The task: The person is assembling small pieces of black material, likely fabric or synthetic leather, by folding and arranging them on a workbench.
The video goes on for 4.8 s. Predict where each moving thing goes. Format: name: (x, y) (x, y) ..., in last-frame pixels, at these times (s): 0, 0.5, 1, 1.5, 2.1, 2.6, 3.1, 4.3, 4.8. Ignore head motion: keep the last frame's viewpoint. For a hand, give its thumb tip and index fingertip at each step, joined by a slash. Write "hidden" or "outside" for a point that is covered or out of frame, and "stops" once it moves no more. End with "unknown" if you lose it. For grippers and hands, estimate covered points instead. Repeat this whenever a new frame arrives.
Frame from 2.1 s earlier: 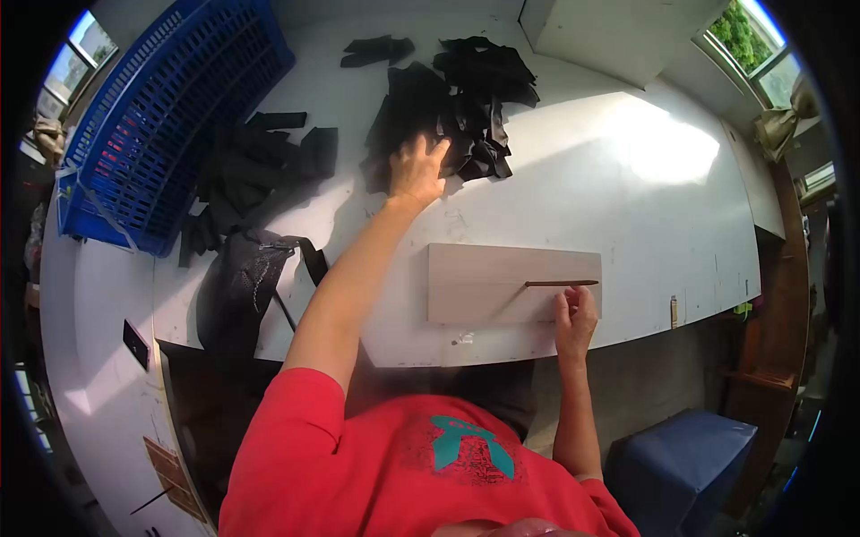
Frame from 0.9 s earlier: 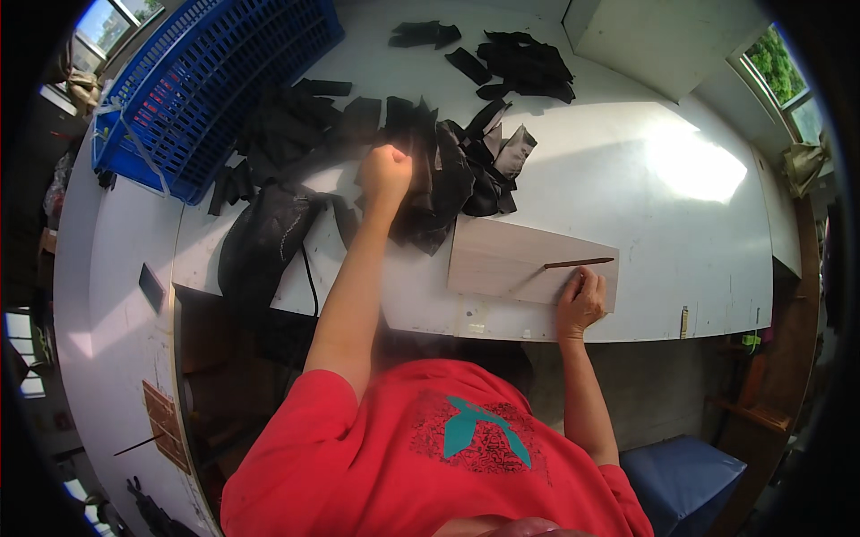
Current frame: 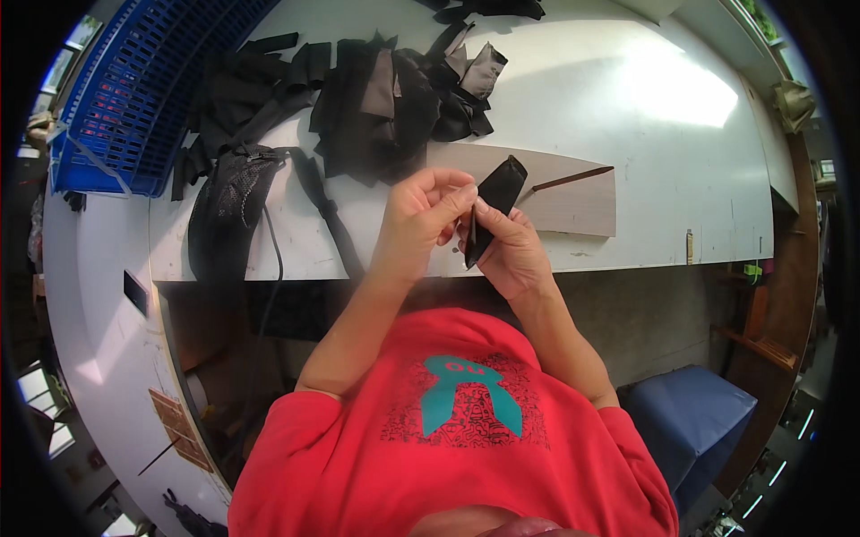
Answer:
small black fabric sleeve: (496, 201) (506, 213) (498, 215) (490, 215) (466, 209) (479, 200) (497, 225) (561, 191) (556, 180)
left hand: (469, 200)/(470, 186) (479, 244)/(480, 237) (473, 242)/(474, 235) (471, 243)/(470, 236) (471, 241)/(468, 237) (478, 235)/(472, 212) (484, 233)/(481, 204) (535, 176)/(555, 168) (541, 175)/(541, 161)
right hand: (487, 200)/(466, 201) (498, 206)/(494, 211) (492, 207)/(486, 215) (485, 207)/(479, 215) (475, 250)/(484, 230) (499, 229)/(502, 229) (516, 220)/(506, 232) (572, 177)/(563, 200) (561, 174)/(553, 194)

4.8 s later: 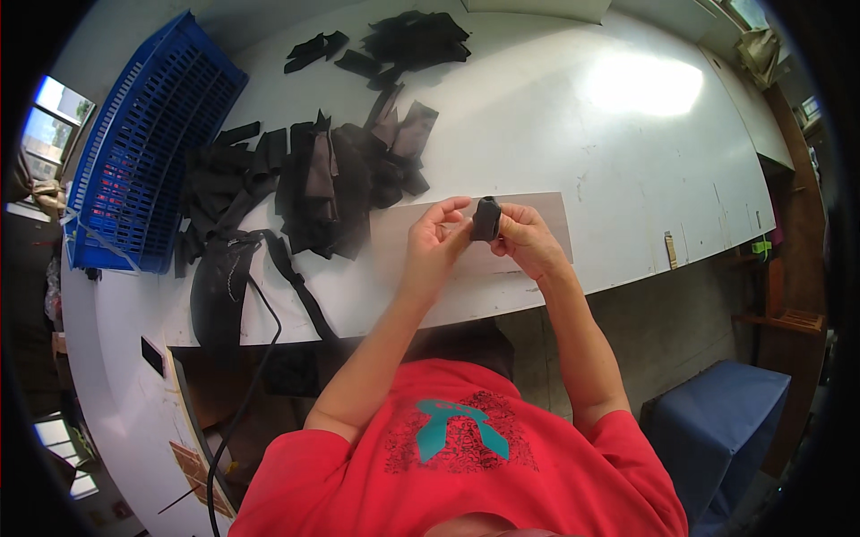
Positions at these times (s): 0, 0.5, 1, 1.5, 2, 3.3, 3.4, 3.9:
small black fabric sleeve: (485, 219) (473, 204) (497, 214) (482, 218) (577, 70) (527, 105) stops
small black fabric sleeve: (415, 129) (415, 129) (415, 129) (415, 129) (423, 121) (447, 238) (446, 238) (429, 245)
left hand: (468, 218)/(470, 203) (457, 216)/(459, 203) (513, 235)/(504, 222) (457, 207)/(469, 199) (420, 142)/(418, 138) (400, 259)/(406, 248) (404, 264)/(409, 253) (422, 267)/(422, 265)
right hand: (493, 211)/(491, 232) (483, 232)/(503, 227) (484, 237)/(489, 236) (474, 234)/(494, 239) (544, 98)/(534, 138) (441, 243)/(434, 243) (441, 243)/(435, 243) (434, 273)/(445, 259)

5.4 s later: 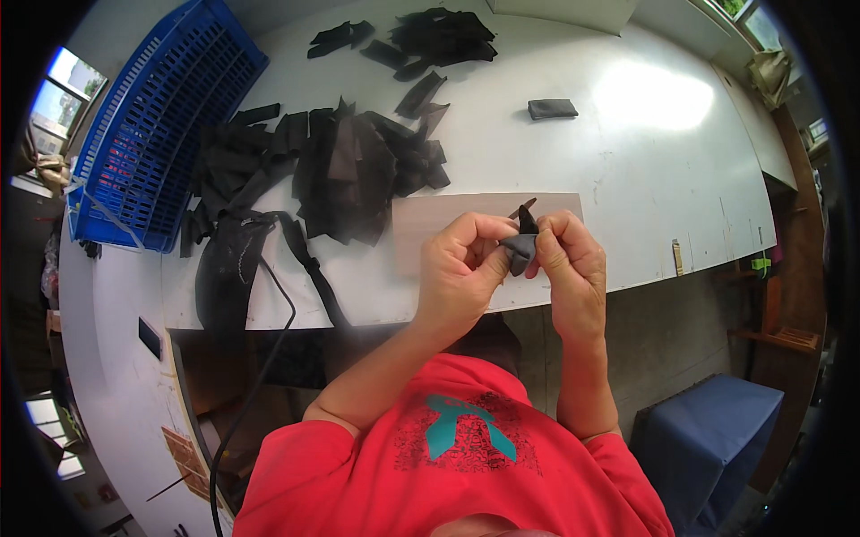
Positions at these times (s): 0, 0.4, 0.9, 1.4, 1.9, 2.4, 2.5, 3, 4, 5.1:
small black fabric sleeve: (520, 243) (518, 207) (518, 228) (512, 203) (542, 214) (529, 211) (531, 213) (520, 216) (548, 127) (548, 127)
left hand: (512, 252)/(511, 238) (500, 202)/(517, 185) (510, 219)/(505, 203) (508, 211)/(514, 200) (549, 232)/(543, 219) (548, 216)/(543, 209) (548, 220)/(543, 214) (509, 203)/(519, 190) (414, 112)/(406, 113) (413, 258)/(412, 257)
right hand: (542, 231)/(539, 245) (534, 192)/(535, 216) (515, 208)/(514, 225) (518, 230)/(532, 199) (524, 230)/(529, 231) (517, 228)/(520, 225) (515, 233)/(518, 232) (516, 229)/(524, 226) (547, 267)/(536, 277) (443, 258)/(458, 257)

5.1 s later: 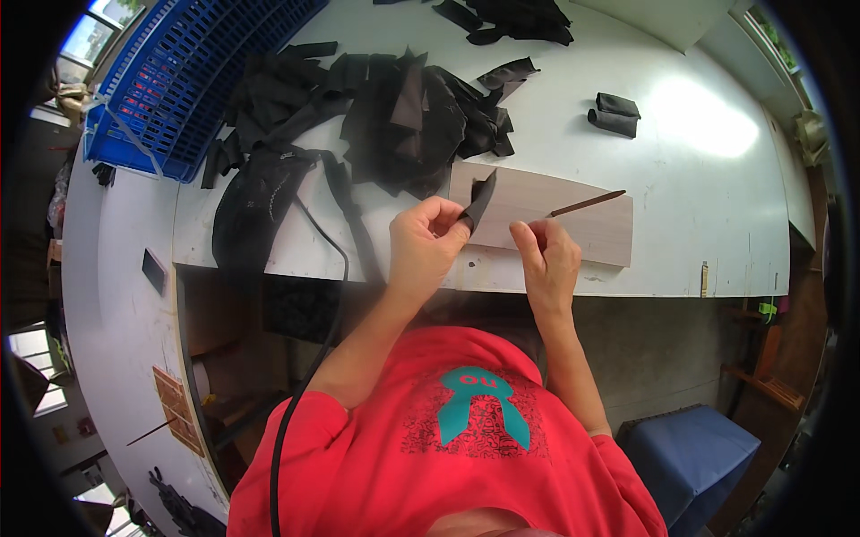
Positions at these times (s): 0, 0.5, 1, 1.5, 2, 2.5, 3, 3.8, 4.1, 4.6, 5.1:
small black fabric sleeve: (478, 203) (489, 194) (507, 213) (563, 237) (570, 218) (565, 206) (567, 197) (566, 189) (564, 194) (588, 205) (652, 136)
left hand: (474, 223)/(472, 221) (494, 230)/(491, 216) (497, 230)/(501, 205) (575, 231)/(580, 226) (562, 197)/(576, 193) (563, 196)/(567, 179) (572, 203)/(571, 190) (574, 167)/(586, 163) (598, 189)/(602, 182) (607, 215)/(603, 189) (500, 98)/(489, 87)
right hand: (502, 229)/(514, 231) (516, 235)/(518, 228) (529, 228)/(523, 238) (600, 232)/(592, 243) (597, 201)/(590, 220) (583, 199)/(578, 218) (564, 214)/(580, 211) (565, 210)/(573, 213) (559, 214)/(568, 216) (571, 217)/(571, 205) (636, 212)/(616, 229)

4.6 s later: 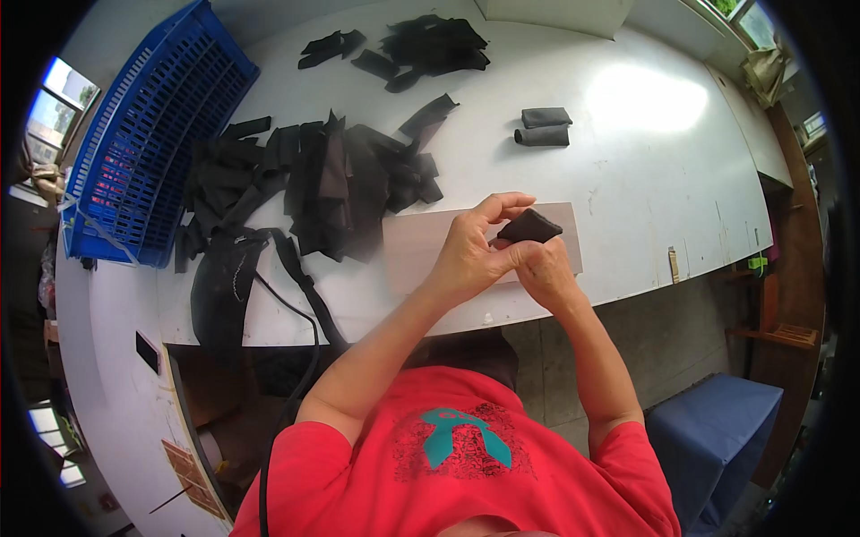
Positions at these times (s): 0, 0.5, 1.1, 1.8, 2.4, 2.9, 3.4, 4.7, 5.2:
small black fabric sleeve: (529, 227) (588, 138) stops
small black fabric sleeve: hidden (426, 134) (451, 221) (450, 247) (458, 238) (431, 244) (455, 247) (539, 239) (500, 232)
left hand: (536, 241)/(529, 215) (423, 142)/(411, 133) (441, 248)/(429, 250) (433, 278)/(432, 277) (432, 272)/(430, 271) (431, 270)/(430, 269) (433, 272)/(430, 257) (517, 217)/(555, 197) (484, 217)/(491, 217)
right hand: (508, 247)/(507, 235) (575, 225)/(559, 246) (457, 261)/(461, 241) (456, 256)/(460, 235) (444, 276)/(453, 275) (452, 274)/(457, 268) (461, 271)/(457, 280) (564, 203)/(562, 236) unknown

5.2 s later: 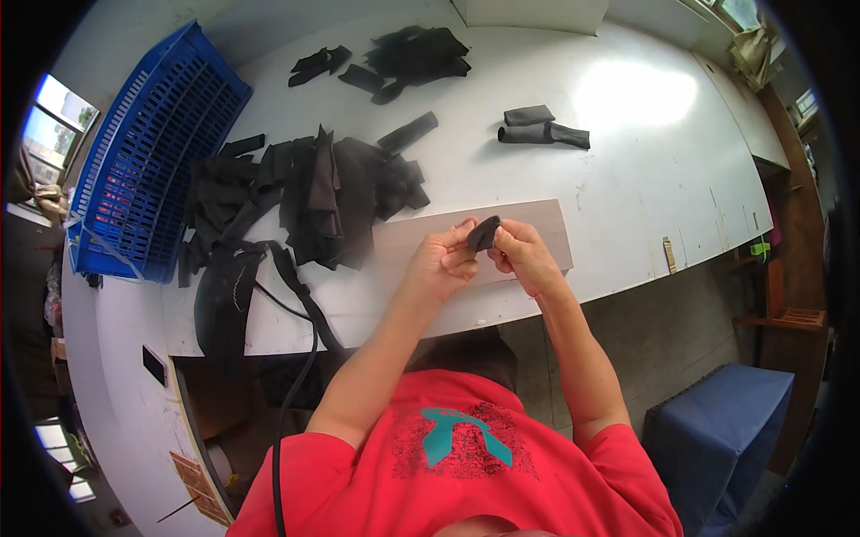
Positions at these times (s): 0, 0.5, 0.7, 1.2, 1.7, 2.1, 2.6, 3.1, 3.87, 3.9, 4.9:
small black fabric sleeve: (484, 234) (488, 217) (491, 224) (502, 225) (483, 228) (487, 227) (531, 124) stops
small black fabric sleeve: (408, 132) (408, 132) (408, 132) (408, 132) (408, 132) (408, 132) (413, 135) (411, 208) (462, 260) (462, 262) (440, 252)
left hand: (466, 220)/(473, 220) (483, 224)/(483, 217) (485, 233)/(486, 224) (515, 231)/(515, 217) (461, 213)/(472, 206) (465, 213)/(472, 211) (407, 149)/(402, 144) (404, 229)/(413, 234) (454, 286)/(442, 276) (451, 285)/(442, 276) (441, 279)/(433, 265)

